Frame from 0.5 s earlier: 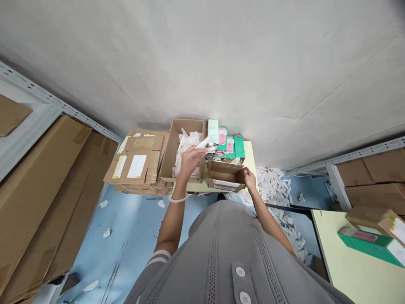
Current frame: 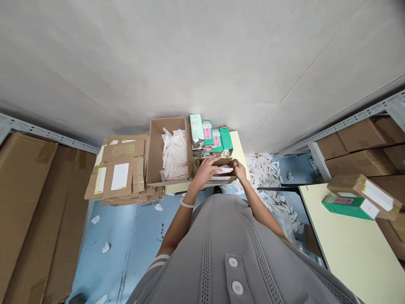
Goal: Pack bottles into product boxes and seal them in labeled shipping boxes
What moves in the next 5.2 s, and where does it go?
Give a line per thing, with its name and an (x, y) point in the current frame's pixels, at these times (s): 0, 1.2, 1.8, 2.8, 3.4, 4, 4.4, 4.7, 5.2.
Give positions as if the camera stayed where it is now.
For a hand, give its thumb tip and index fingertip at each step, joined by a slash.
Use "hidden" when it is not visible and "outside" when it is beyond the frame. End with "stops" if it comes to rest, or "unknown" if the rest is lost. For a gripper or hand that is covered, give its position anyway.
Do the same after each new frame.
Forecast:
small brown cardboard shipping box: (223, 170) (228, 190) (300, 222) (404, 282) outside outside outside outside outside
bunch of white packing paper strips: (223, 170) (228, 189) (296, 220) (392, 275) (397, 279) (397, 276) (397, 276) (397, 276) hidden
green and pink product box: (348, 207) (348, 207) (348, 207) (348, 207) (348, 207) (355, 202) (352, 203) (366, 204) outside
left hand: (218, 171)/(223, 172) (215, 192)/(212, 180) (285, 219)/(280, 196) (394, 277)/(389, 248) (392, 275)/(396, 249) (381, 222)/(379, 204) (371, 213)/(373, 200) (384, 206)/(379, 188) outside
right hand: (235, 163)/(231, 165) (253, 192)/(248, 190) (338, 248)/(331, 236) outside outside (397, 291)/outside (404, 295)/outside outside outside

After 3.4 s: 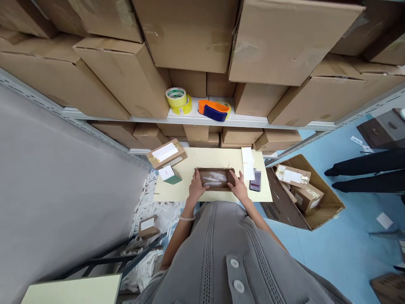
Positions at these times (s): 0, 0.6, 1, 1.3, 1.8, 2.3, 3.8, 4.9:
green and pink product box: (170, 175) (168, 171) (168, 175) (161, 177) (211, 166) (219, 175) stops
left hand: (210, 184)/(198, 168) (178, 170)/(165, 164) (170, 175)/(160, 168) (150, 183)/(133, 178) (197, 169)/(186, 159) (207, 175)/(201, 168) (203, 175)/(203, 168) (211, 178)/(210, 169)
right hand: (230, 183)/(230, 171) (220, 186)/(226, 169) (220, 185)/(226, 169) (225, 179)/(231, 167) (230, 167)/(227, 161) (234, 175)/(234, 170) (230, 183)/(232, 173) (228, 184)/(227, 172)

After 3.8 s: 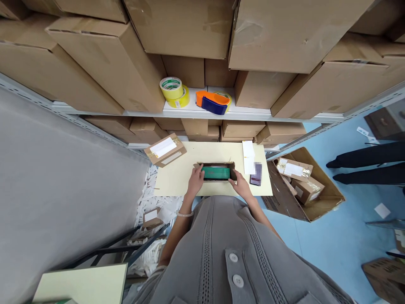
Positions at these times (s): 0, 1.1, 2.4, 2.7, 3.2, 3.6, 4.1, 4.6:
orange and blue tape dispenser: (213, 102) (213, 102) (213, 102) (213, 102) (213, 102) (213, 102) (211, 103) (231, 150)
left hand: (203, 172)/(203, 165) (211, 175)/(210, 165) (203, 174)/(201, 164) (201, 176)/(201, 165) (209, 177)/(207, 165) (213, 181)/(217, 169) stops
right hand: (230, 179)/(232, 169) (229, 180)/(227, 168) (224, 176)/(224, 165) (223, 177)/(225, 165) (221, 180)/(225, 167) (225, 170)/(226, 161) (212, 105)/(215, 102) (239, 138)/(236, 150)

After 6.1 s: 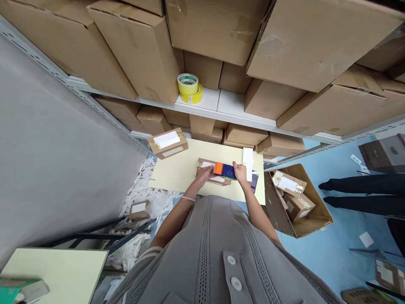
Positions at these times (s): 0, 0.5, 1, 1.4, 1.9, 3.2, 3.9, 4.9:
small brown cardboard shipping box: (214, 173) (214, 173) (214, 173) (214, 173) (212, 173) (216, 172) (216, 172) (207, 164)
orange and blue tape dispenser: (225, 171) (224, 170) (217, 168) (213, 167) (212, 167) (239, 171) (244, 175) (233, 169)
left hand: (215, 166)/(215, 169) (216, 169)/(214, 170) (198, 160)/(193, 162) (195, 164)/(192, 167) (197, 166)/(195, 165) (204, 179)/(208, 160) (204, 179)/(208, 160) (198, 166)/(199, 154)
right hand: (234, 161)/(237, 172) (233, 160)/(235, 173) (224, 160)/(225, 171) (219, 159)/(221, 168) (220, 160)/(221, 168) (245, 163)/(248, 172) (249, 168)/(252, 173) (235, 165)/(233, 166)

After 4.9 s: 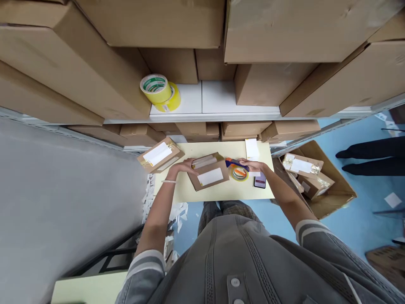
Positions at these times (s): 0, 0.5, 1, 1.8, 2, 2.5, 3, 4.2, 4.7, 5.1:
orange and blue tape dispenser: (237, 168) (231, 166) (237, 170) (227, 190) (229, 186) (226, 187) (221, 191) (202, 98) stops
left hand: (197, 176)/(197, 161) (210, 170)/(206, 152) (220, 177)/(224, 161) (224, 176)/(225, 161) stops
right hand: (238, 165)/(236, 166) (233, 167)/(235, 161) (244, 174)/(241, 164) (234, 196)/(230, 184) (234, 189)/(231, 179) (233, 177)/(227, 182) (225, 188)/(219, 193) (209, 107)/(201, 90) (217, 158)/(218, 154) unknown

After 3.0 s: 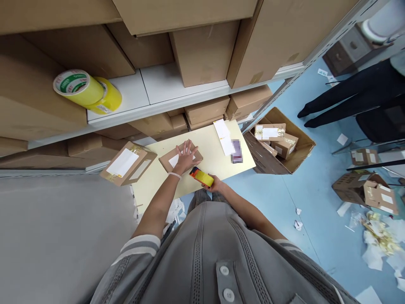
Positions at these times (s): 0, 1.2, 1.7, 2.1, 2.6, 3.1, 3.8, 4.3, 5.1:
small brown cardboard shipping box: hidden (184, 158) (184, 157) (183, 157) (192, 166) (193, 165) (180, 165) (178, 161) (178, 160)
orange and blue tape dispenser: (202, 177) (141, 87) (144, 88) stops
right hand: (204, 174)/(199, 180) (149, 95)/(130, 77) (183, 147)/(183, 143) unknown

